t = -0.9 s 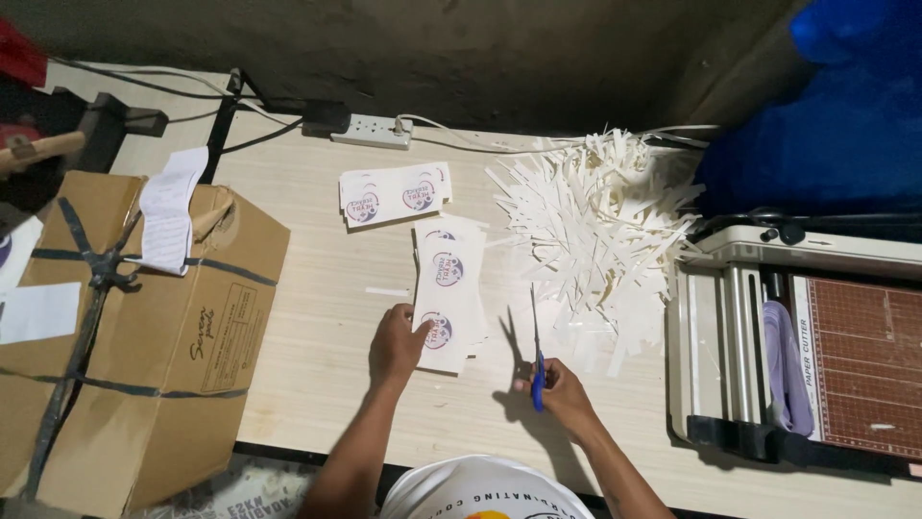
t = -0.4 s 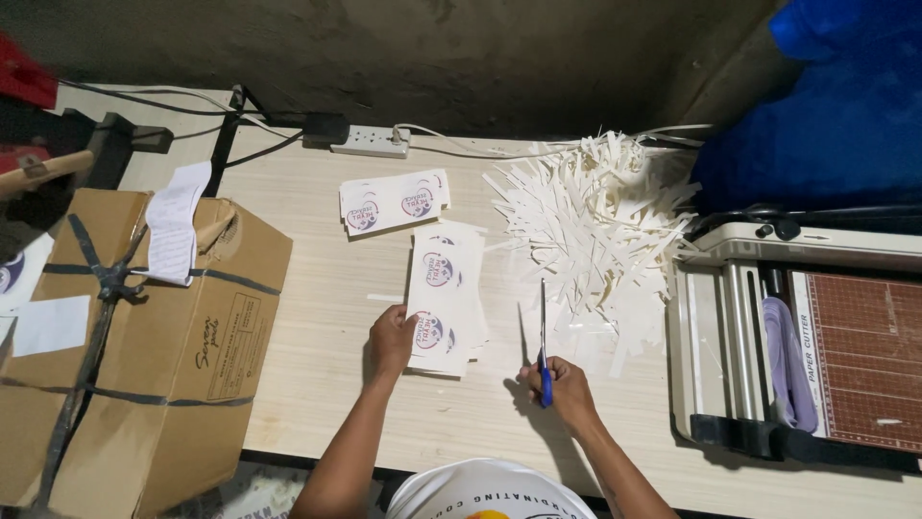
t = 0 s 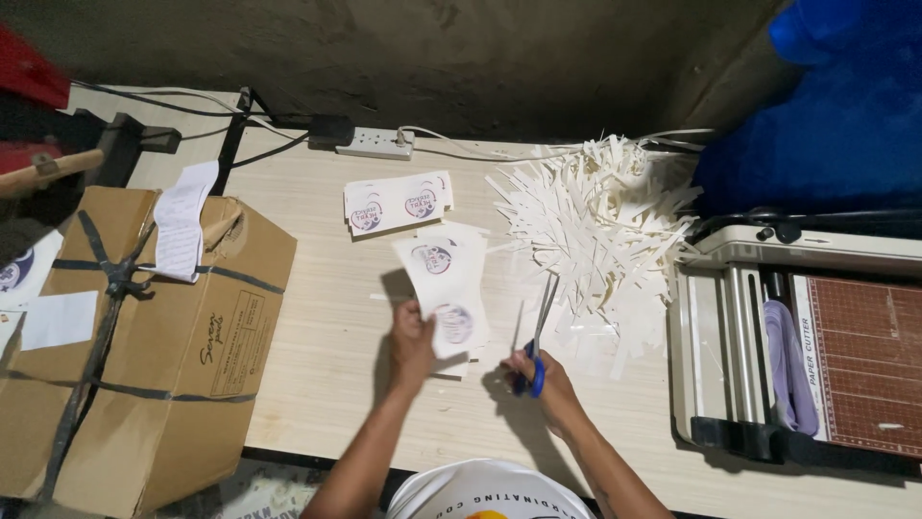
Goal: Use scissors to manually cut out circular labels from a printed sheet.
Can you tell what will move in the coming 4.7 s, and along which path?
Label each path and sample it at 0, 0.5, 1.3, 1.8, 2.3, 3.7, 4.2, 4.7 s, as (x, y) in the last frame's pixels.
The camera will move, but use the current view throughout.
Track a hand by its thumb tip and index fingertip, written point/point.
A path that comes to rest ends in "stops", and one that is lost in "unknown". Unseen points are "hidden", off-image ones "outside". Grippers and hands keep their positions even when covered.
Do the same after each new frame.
blue-handled scissors: (533, 346) (561, 308) (529, 345) (529, 338) (533, 331) (553, 301) (522, 347) (522, 340)
white sheet with two round labels: (442, 291) (461, 316) (438, 272) (437, 271) (449, 274) (490, 249) (476, 210) (479, 209)
left hand: (434, 317)/(423, 304) (501, 341)/(496, 322) (500, 275)/(493, 270) (502, 276)/(496, 271) (507, 284)/(505, 280) (506, 290)/(494, 281) (486, 256)/(479, 244) (490, 257)/(481, 243)
right hand: (517, 354)/(511, 361) (530, 334)/(538, 330) (504, 370)/(512, 364) (507, 361)/(515, 366) (508, 356)/(517, 361) (523, 326)/(533, 320) (500, 374)/(508, 370) (504, 369)/(509, 370)

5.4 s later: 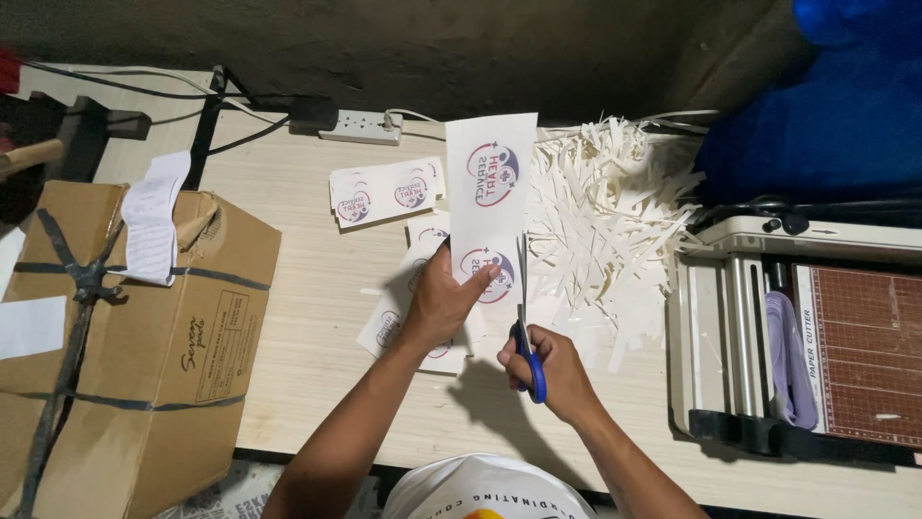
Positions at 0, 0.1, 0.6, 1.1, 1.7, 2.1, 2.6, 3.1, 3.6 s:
blue-handled scissors: (523, 324) (523, 321) (524, 318) (532, 309) (532, 305) (545, 288) (544, 286) (553, 278) (592, 258)
white sheet with two round labels: (488, 213) (489, 214) (486, 217) (497, 231) (496, 233) (510, 254) (508, 255) (515, 266) (525, 290)
left hand: (496, 269)/(485, 250) (497, 271)/(487, 252) (497, 271)/(487, 250) (505, 285)/(493, 264) (504, 287)/(496, 267) (511, 305)/(505, 291) (510, 305)/(504, 289) (517, 316)/(508, 293) (513, 331)/(503, 294)
right hand: (500, 353)/(508, 359) (499, 350)/(508, 353) (501, 347)/(509, 355) (506, 334)/(512, 342) (504, 329)/(514, 342) (514, 309)/(511, 308) (511, 306)/(514, 315) (521, 298)/(519, 300) (562, 277)/(563, 284)

